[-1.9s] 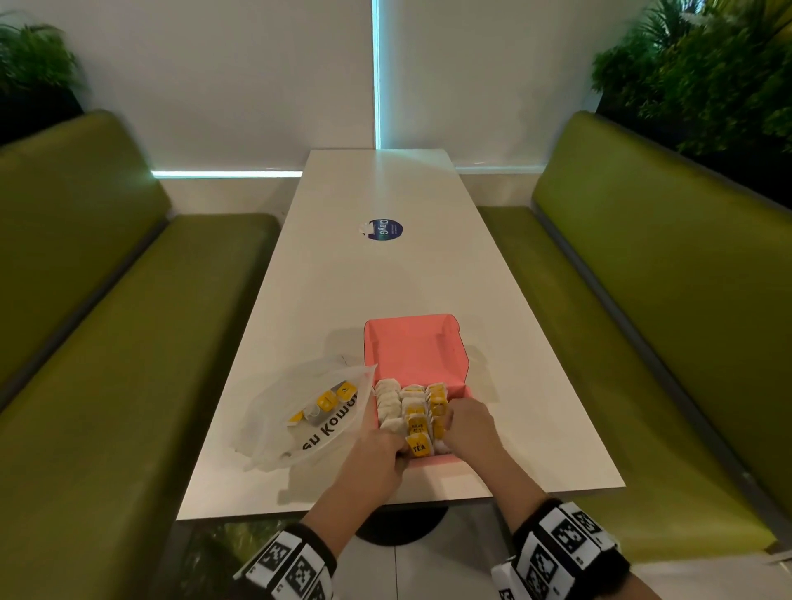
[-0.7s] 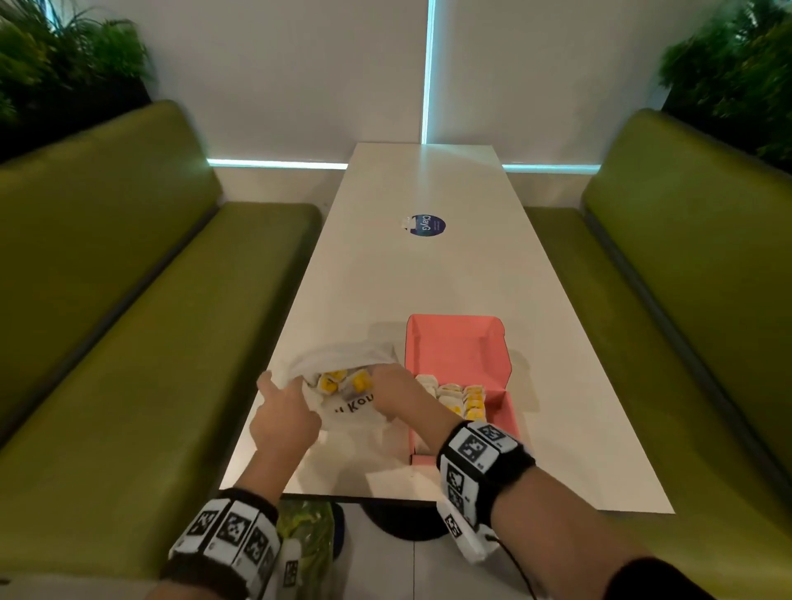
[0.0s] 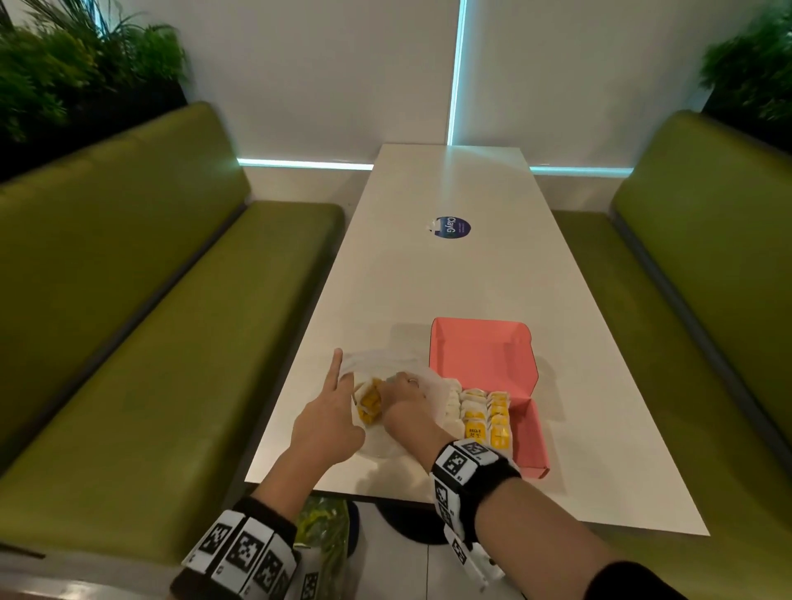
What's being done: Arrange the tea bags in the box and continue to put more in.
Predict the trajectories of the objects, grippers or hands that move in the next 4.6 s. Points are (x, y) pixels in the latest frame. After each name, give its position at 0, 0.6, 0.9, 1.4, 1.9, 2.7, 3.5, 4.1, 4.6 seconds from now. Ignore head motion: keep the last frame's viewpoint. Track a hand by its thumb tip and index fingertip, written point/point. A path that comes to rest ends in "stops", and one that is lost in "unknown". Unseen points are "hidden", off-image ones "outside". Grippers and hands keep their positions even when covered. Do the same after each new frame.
translucent white plastic bag: (386, 398) (380, 397) (371, 393) stops
bunch of yellow-tagged tea bags: (370, 398) (398, 408) (419, 387) (418, 352) (455, 377) (518, 419) (539, 431) (508, 397) (475, 389)
tea bag with yellow tag: hidden hidden hidden hidden hidden (505, 410) (506, 398) (489, 393) (490, 367)
left hand: (351, 428)/(355, 387) (379, 424)/(367, 377) (382, 388)/(378, 381) (361, 327)/(418, 325) (449, 361)/(458, 345) (494, 400)/(496, 396) (506, 416)/(498, 404) (495, 412)/(496, 399) (461, 390)/(461, 387)
right hand: (383, 415)/(387, 390) (414, 386)/(395, 387) (435, 372)/(415, 365) (426, 334)/(423, 322) (435, 388)/(442, 353) (507, 406)/(513, 408) (516, 393)/(521, 391) (482, 385)/(490, 376) (492, 364)/(510, 362)

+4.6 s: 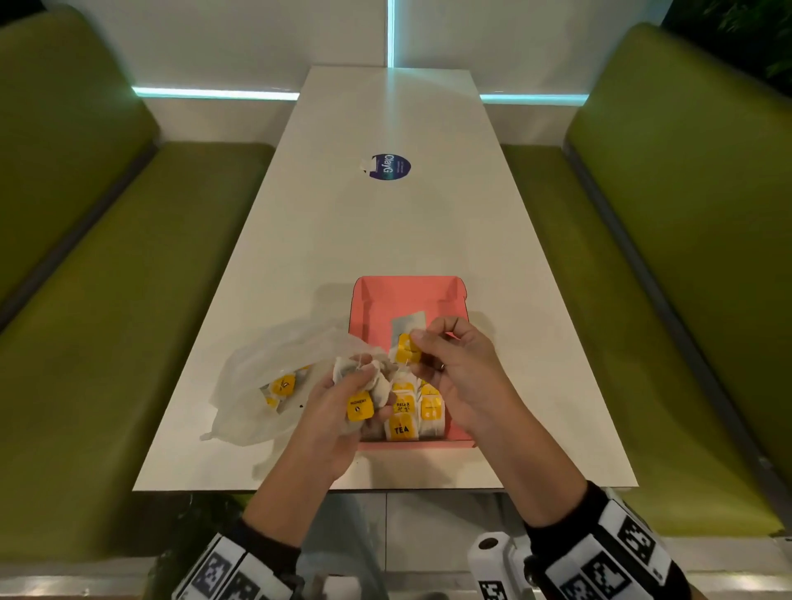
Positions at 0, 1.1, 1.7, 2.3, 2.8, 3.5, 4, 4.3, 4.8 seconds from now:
bunch of yellow-tagged tea bags: (360, 388) (333, 390) (355, 344) (372, 325) (361, 319) (360, 323) (360, 352) (360, 345) (363, 341)
tea bag with yellow tag: (407, 339) (435, 256) (441, 266) (430, 277) (439, 299) (438, 360) (487, 335) (498, 342) (503, 310)
tea bag with yellow tag: hidden (443, 320) (428, 342) (401, 365) (384, 377) (379, 388) (383, 380) (384, 370) (391, 362)
left hand: (378, 366)/(377, 364) (348, 377)/(350, 355) (398, 340)/(400, 335) (419, 316)/(425, 314) (409, 310)/(416, 316) (399, 321)/(403, 324) (415, 379)/(416, 361) (404, 373)/(410, 363) (410, 359)/(414, 354)
right hand: (411, 335)/(429, 333) (441, 249)/(459, 247) (447, 253)/(461, 231) (439, 262)/(458, 243) (443, 286)/(447, 265) (399, 361)/(395, 324) (455, 333)/(449, 326) (473, 363)/(455, 335) (486, 339)/(488, 310)

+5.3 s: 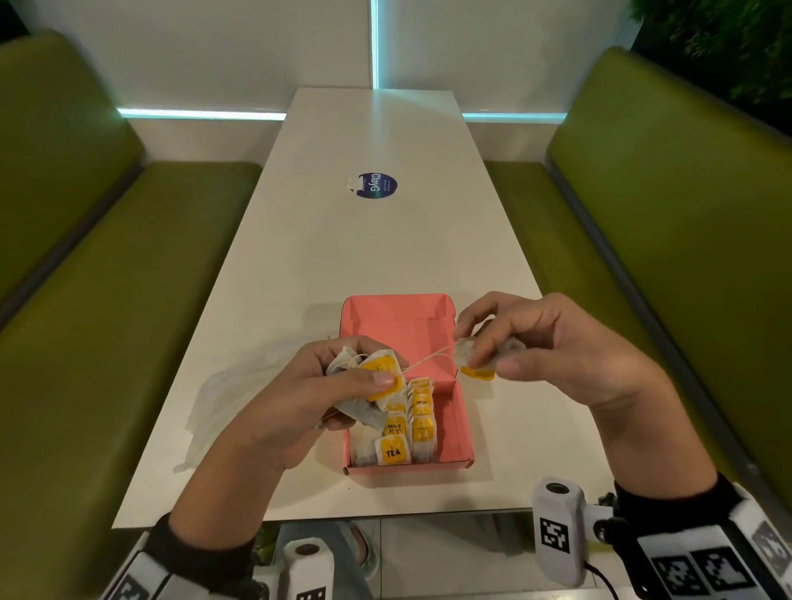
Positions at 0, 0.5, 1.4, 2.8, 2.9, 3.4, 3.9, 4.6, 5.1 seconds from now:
bunch of yellow-tagged tea bags: (345, 366) (340, 364) (339, 366) (369, 354) (387, 355) (372, 344) (372, 333) (378, 341) (378, 353)
tea bag with yellow tag: (483, 358) (476, 340) (489, 337) (449, 335) (450, 333) (464, 337) (454, 357) (459, 370) (459, 330)
tea bag with yellow tag: (375, 386) (371, 385) (373, 385) (406, 391) (408, 392) (388, 399) (391, 375) (412, 364) (427, 356)
left hand: (395, 386)/(400, 378) (389, 382)/(394, 376) (389, 382)/(402, 365) (423, 360)/(432, 343) (444, 359)/(445, 358) (421, 344)/(422, 357) (416, 335)/(417, 344) (432, 347)/(430, 346) (428, 342)/(423, 342)
right hand: (490, 370)/(478, 362) (466, 357)/(492, 347) (473, 349)/(475, 343) (449, 320)/(442, 317) (444, 321)/(443, 314) (452, 357)/(456, 334) (456, 349)/(452, 324) (438, 350)/(444, 352) (450, 310)/(457, 317)

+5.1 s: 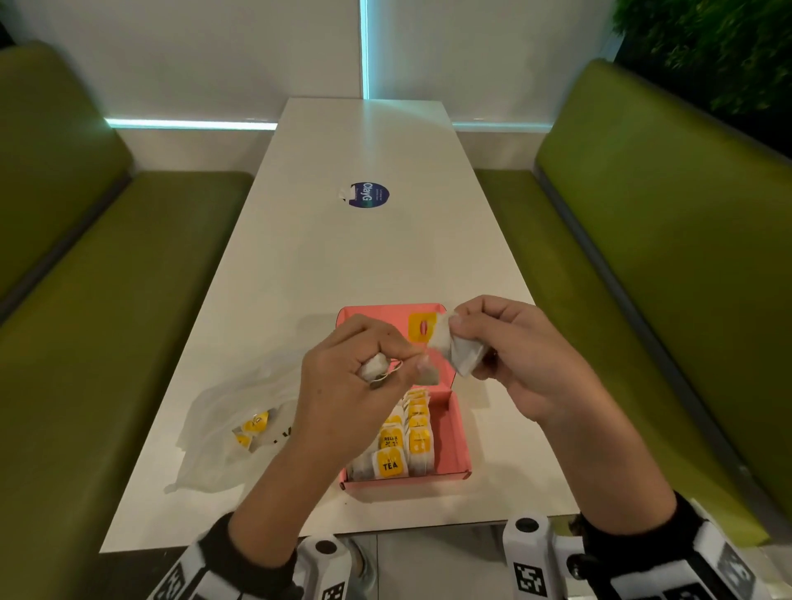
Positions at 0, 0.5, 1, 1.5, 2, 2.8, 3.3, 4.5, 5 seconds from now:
bunch of yellow-tagged tea bags: (375, 367) (373, 367) (357, 371) (352, 383) (350, 383) (366, 401) (353, 394) (355, 375) (320, 364)
tea bag with yellow tag: (455, 343) (444, 338) (427, 362) (415, 366) (405, 381) (409, 368) (408, 365) (407, 357) (446, 355)
tea bag with yellow tag: (424, 370) (410, 384) (396, 399) (381, 418) (375, 421) (384, 422) (390, 423) (388, 410) (350, 412)
left hand: (425, 356)/(419, 356) (419, 344)/(421, 342) (392, 340)/(411, 354) (409, 378)/(412, 356) (409, 374)/(404, 374) (403, 369)/(401, 365) (404, 374)/(412, 361) (385, 347)/(393, 350) (371, 346)/(364, 345)
right hand: (446, 323)/(453, 330) (439, 335)/(443, 318) (428, 348)/(430, 338) (414, 379)/(428, 371) (404, 386)/(400, 359) (396, 380)/(385, 366) (395, 375)/(386, 326) (409, 374)/(406, 362) (451, 358)/(456, 370)

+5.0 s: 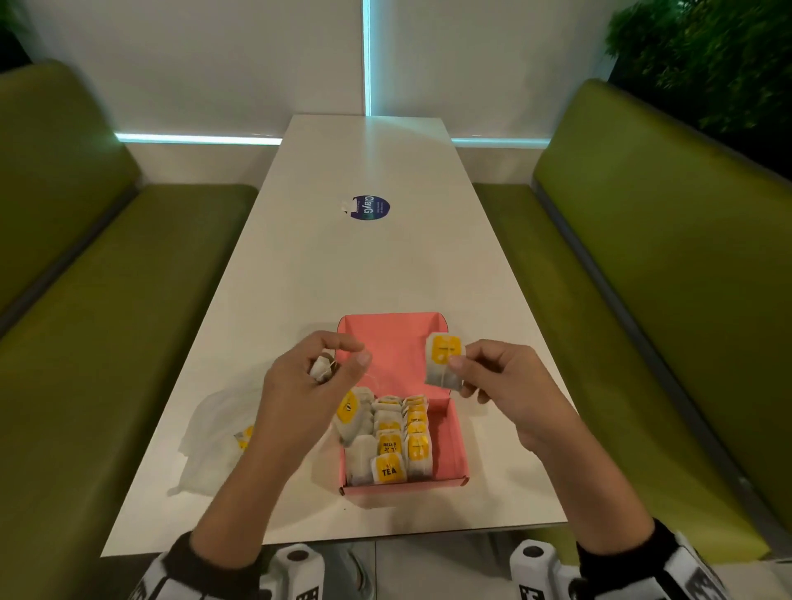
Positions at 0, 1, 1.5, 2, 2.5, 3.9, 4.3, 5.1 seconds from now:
bunch of yellow-tagged tea bags: (322, 367) (391, 445) (398, 440) (397, 440) (387, 429) (358, 405) (356, 415) (372, 444)
tea bag with yellow tag: (443, 360) (423, 465) (423, 468) (419, 469) hidden (416, 458) stops
tea bag with yellow tag: (350, 414) hidden hidden hidden hidden (403, 407) (398, 410) (409, 392)
left hand: (371, 350)/(364, 350) (392, 457)/(391, 429) (401, 441)/(397, 434) (405, 434)/(396, 420) (404, 413)/(398, 410) (399, 390)/(399, 389) (390, 403)/(390, 393) (411, 405)/(406, 396)
right hand: (449, 363)/(453, 375) (425, 460)/(425, 463) (417, 466)/(414, 465) (416, 467)/(413, 465) (426, 444)/(424, 404) (406, 397)/(416, 383) (409, 416)/(417, 415) (400, 412)/(385, 376)

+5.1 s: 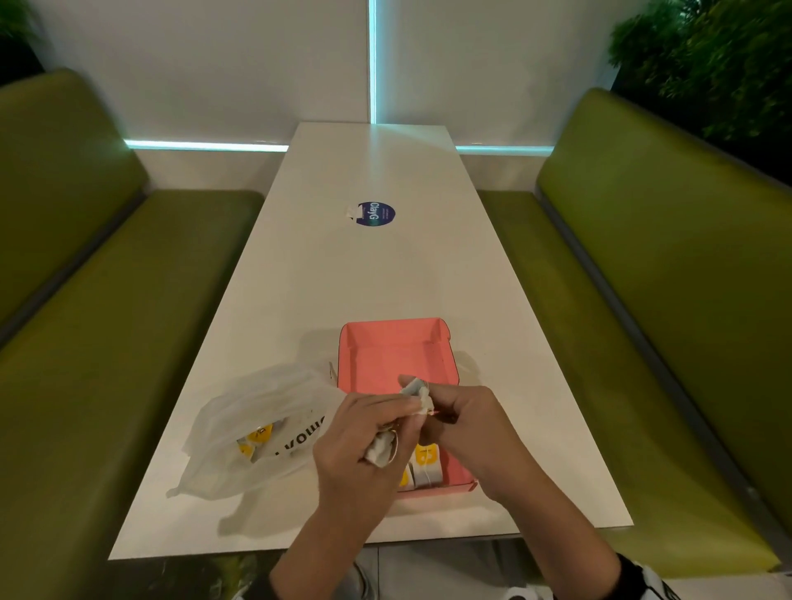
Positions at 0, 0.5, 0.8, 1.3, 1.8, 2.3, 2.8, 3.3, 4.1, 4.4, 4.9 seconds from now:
bunch of yellow-tagged tea bags: (382, 448) (359, 426) (361, 415) (368, 422) (374, 435) (420, 476) hidden hidden (410, 465) (356, 451) (361, 475)
tea bag with yellow tag: (418, 397) (412, 410) (406, 399) (414, 398) (416, 406) (451, 406) (439, 422) (442, 420) (442, 416) stops
left hand: (421, 410)/(416, 401) (399, 397)/(400, 389) (396, 377)/(387, 390) (404, 395)/(409, 402) (425, 417)/(424, 419) (443, 465)/(446, 447) (431, 475)/(428, 469) (434, 474)/(431, 478) (429, 455)/(433, 432) (380, 438)/(381, 428) (377, 470)/(375, 461)
right hand: (408, 417)/(394, 380) (403, 426)/(411, 412) (395, 426)/(400, 424) (408, 422)/(409, 414) (413, 407)/(414, 384) (457, 401)/(457, 401) (451, 407)/(444, 411) (456, 432)/(449, 401) (449, 416)/(449, 413) (445, 439)/(438, 442) (442, 450)/(434, 440)

